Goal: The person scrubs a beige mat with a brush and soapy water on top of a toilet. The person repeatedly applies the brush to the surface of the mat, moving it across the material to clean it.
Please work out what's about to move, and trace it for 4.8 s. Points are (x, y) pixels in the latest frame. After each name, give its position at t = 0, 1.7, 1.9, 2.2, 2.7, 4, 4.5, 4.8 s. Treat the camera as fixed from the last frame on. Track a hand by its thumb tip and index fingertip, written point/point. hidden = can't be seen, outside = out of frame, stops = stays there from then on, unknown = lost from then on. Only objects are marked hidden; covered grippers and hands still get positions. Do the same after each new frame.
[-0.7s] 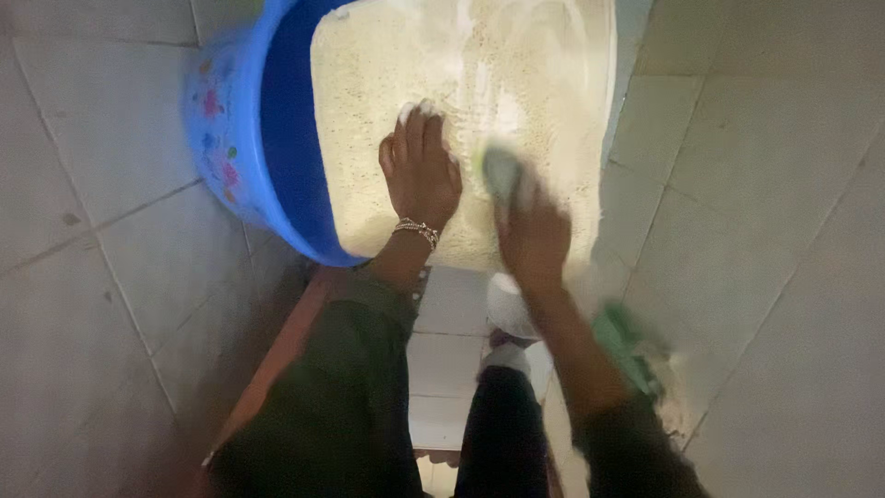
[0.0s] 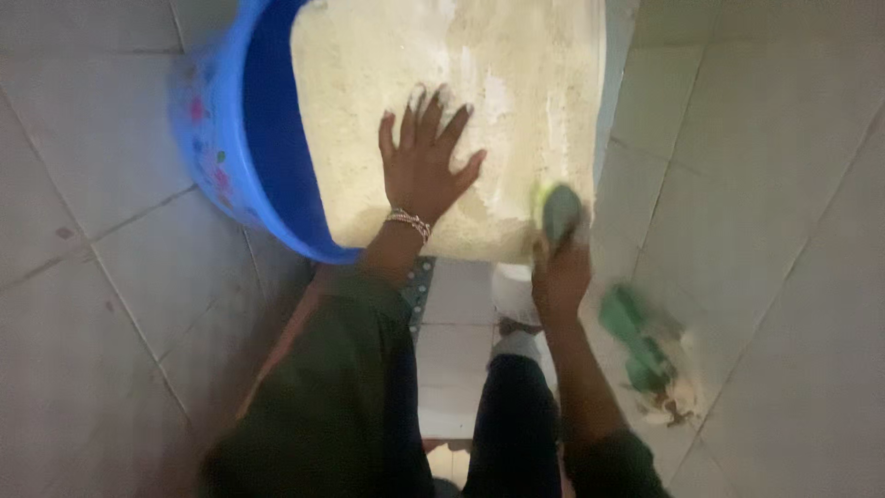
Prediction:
beige mat: (449, 113) (448, 145) (457, 138) (473, 124) (487, 140) (462, 140) (462, 155) (462, 143)
grey-green scrub brush: (557, 221) hidden (489, 28) (532, 122) (490, 149) (542, 193) (579, 186) (577, 191)
left hand: (480, 152)/(465, 107) (509, 226)/(484, 183) (499, 221)/(484, 185) (462, 149)/(448, 121) (399, 134)/(353, 120) (489, 172)/(491, 133) (498, 169)/(481, 128) (536, 201)/(536, 143)

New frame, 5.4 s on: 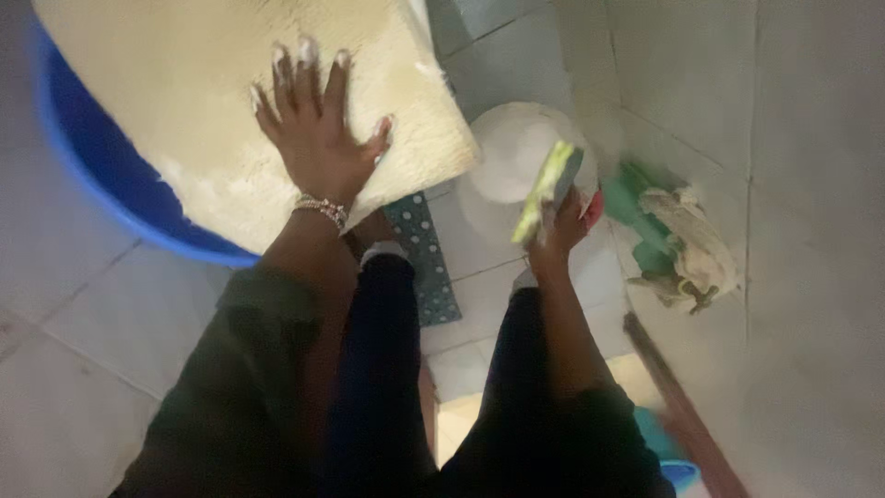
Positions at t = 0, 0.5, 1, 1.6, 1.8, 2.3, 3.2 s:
beige mat: (256, 83) (290, 122) (298, 140) (282, 113) (275, 101) (267, 91) (261, 68)
grey-green scrub brush: (548, 194) (524, 191) (523, 181) (517, 90) (522, 55) (496, 59) (408, 72)
left hand: (389, 119)/(343, 56) (382, 127)/(339, 65) (382, 133)/(337, 68) (395, 132)/(346, 70) (396, 135)/(349, 74) (401, 137)/(357, 80) (363, 99)/(328, 54)
right hand: (543, 202)/(564, 184) (525, 195)/(541, 178) (512, 174)/(521, 164) (505, 98)/(516, 101) (500, 66)/(510, 70) (499, 79)/(512, 80) (422, 110)/(428, 46)

